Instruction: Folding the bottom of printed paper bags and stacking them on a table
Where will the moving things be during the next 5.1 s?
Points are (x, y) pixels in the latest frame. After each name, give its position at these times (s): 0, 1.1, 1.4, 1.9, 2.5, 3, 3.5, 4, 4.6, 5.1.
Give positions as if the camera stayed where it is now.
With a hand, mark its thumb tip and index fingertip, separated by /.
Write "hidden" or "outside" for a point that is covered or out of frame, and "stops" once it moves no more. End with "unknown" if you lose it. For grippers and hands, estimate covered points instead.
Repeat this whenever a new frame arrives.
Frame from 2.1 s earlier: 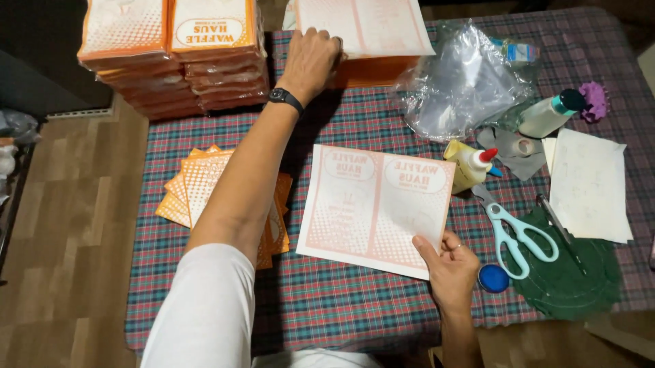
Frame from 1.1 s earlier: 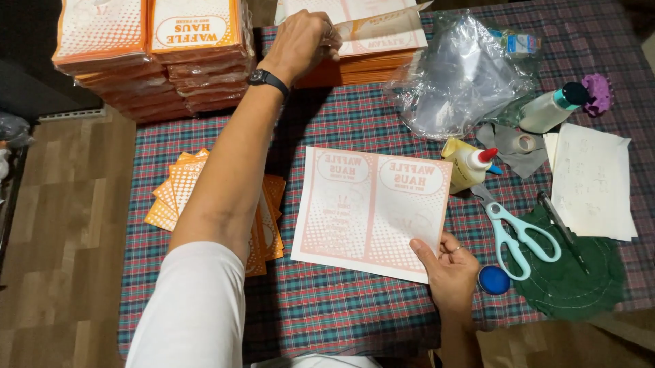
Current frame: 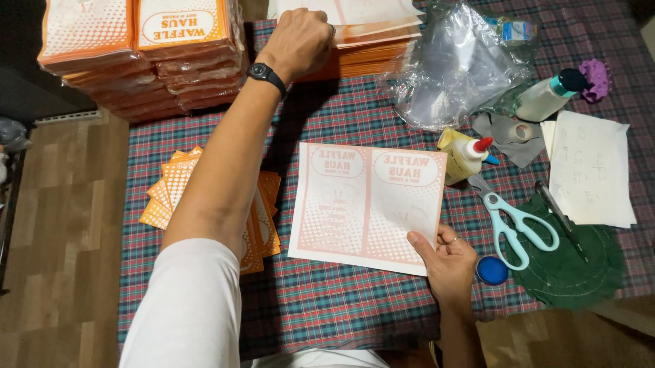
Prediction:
printed Waffle Haus paper sheets: (367, 208) (546, 268) (395, 302) (333, 256) (417, 244) (393, 241) (408, 255) (411, 257) (408, 259) (412, 266)
additional printed Waffle Haus paper sheets: (358, 12) (319, 305) (300, 286) (306, 337) (327, 200) hidden hidden hidden hidden hidden
left hand: (320, 36)/(313, 42) (264, 277)/(285, 284) (287, 246)/(302, 266) (305, 239)/(308, 208) (315, 267)/(296, 224) (323, 261)/(300, 221) (339, 264)/(331, 245) (344, 276)/(337, 263) stops
right hand: (411, 238)/(417, 227) (563, 297)/(583, 302) (417, 277)/(411, 270) (403, 243)/(409, 226) (463, 270)/(497, 242) (425, 268)/(456, 296) (430, 265)/(448, 250) (437, 275)/(452, 272) (431, 272)/(454, 258) (429, 273)/(447, 267)

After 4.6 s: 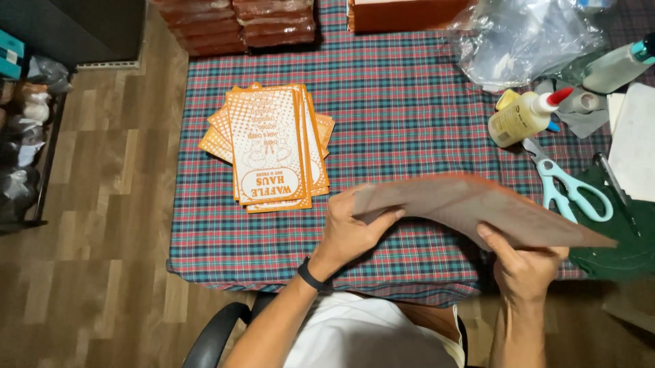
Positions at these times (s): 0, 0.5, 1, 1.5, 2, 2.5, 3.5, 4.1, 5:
printed Waffle Haus paper sheets: (466, 204) (468, 212) (470, 199) (471, 199) (472, 198) (431, 193) (410, 207) (411, 214) (404, 235)
left hand: (404, 211)/(396, 196) (406, 212)/(400, 197) (402, 212)/(393, 195) (402, 210)/(396, 196) (400, 206)/(398, 201) (382, 208)/(377, 193) (383, 262)/(397, 261) (388, 269)/(394, 275) (347, 233)/(345, 228)
right hand: (481, 224)/(508, 212) (477, 226)/(497, 221) (475, 218)/(503, 206) (464, 219)/(489, 209) (468, 218)/(493, 207) (479, 237)/(493, 233) (486, 244)/(508, 225) (421, 270)/(413, 268) (418, 297)/(445, 260)

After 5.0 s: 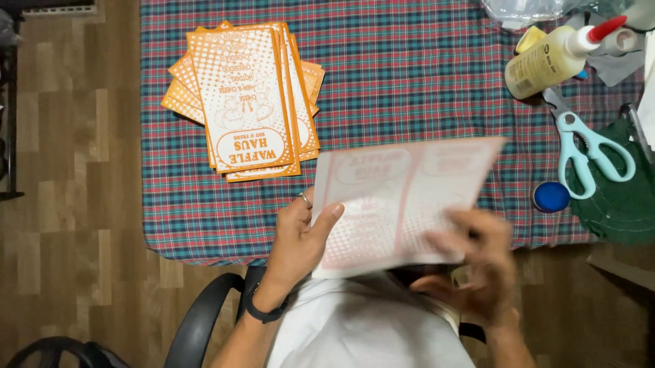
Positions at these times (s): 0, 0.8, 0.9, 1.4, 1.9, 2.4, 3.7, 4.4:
printed Waffle Haus paper sheets: (403, 206) (461, 203) (463, 194) (468, 199) (467, 190) (435, 171) (409, 181) (411, 185)
left hand: (338, 206)/(336, 200) (383, 197)/(382, 187) (385, 197)/(383, 188) (387, 194)/(383, 185) (385, 188)/(381, 180) (376, 183)/(350, 196) (371, 255)/(383, 259) (339, 261)/(337, 248)
right hand: (418, 275)/(448, 234) (475, 206)/(494, 195) (475, 205)/(495, 198) (473, 198)/(516, 209) (466, 198)/(486, 202) (480, 201)/(496, 190) (418, 249)/(413, 240) (420, 246)/(411, 244)

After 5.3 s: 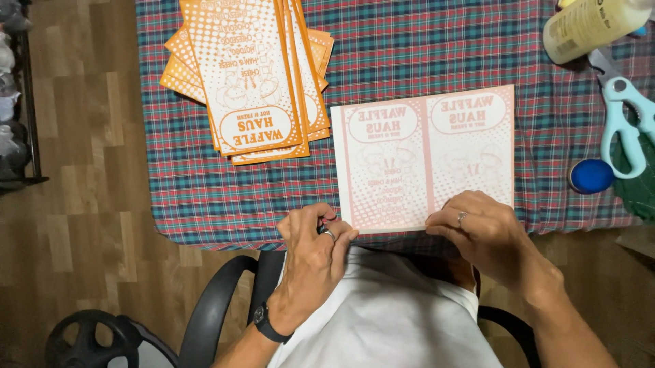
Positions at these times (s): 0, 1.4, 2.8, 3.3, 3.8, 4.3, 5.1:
left hand: (350, 230)/(347, 232) (353, 226)/(347, 234) (375, 250)/(408, 230) (382, 247)/(435, 226) (394, 253)/(440, 225) (390, 254)/(436, 225) (386, 247)/(438, 222)
right hand: (429, 227)/(432, 225) (430, 224)/(444, 231) (432, 221)/(444, 223) (466, 221)/(470, 221) (466, 218)/(484, 220) (488, 218)/(493, 220) (569, 169)/(597, 171)

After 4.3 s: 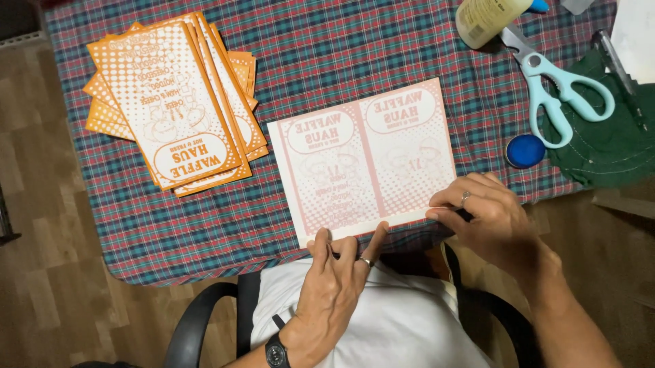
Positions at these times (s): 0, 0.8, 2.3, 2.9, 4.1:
small round blue container: (525, 151) (526, 146) (415, 225) (335, 235) hidden
left hand: (345, 261)/(384, 225) (341, 254)/(386, 222) (318, 262)/(339, 233) (339, 270)/(340, 241) (276, 256)/(267, 252)
right hand: (430, 210)/(437, 211) (500, 150)/(523, 148) (389, 240)/(399, 224) (324, 252)/(330, 217) (358, 240)/(362, 234)

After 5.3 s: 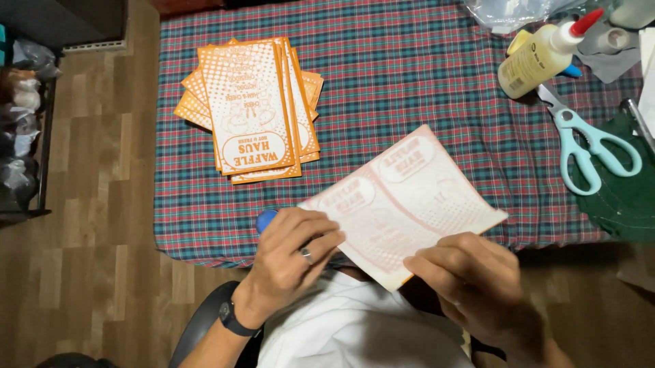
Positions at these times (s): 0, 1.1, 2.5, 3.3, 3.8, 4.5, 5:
printed Waffle Haus paper sheets: (404, 204) (393, 169) (391, 173) (387, 170) stops
left hand: (341, 247)/(344, 234) (403, 244)/(388, 272) (441, 239)/(426, 242) (438, 233)/(422, 234) (433, 231)/(423, 232) (409, 228)/(428, 228) (371, 243)/(353, 245)
right hand: (432, 274)/(409, 262) (450, 250)/(457, 239) (459, 238)/(458, 241) (453, 232)/(458, 242) (449, 231)/(457, 245) (461, 261)/(450, 258) (422, 264)/(417, 246)

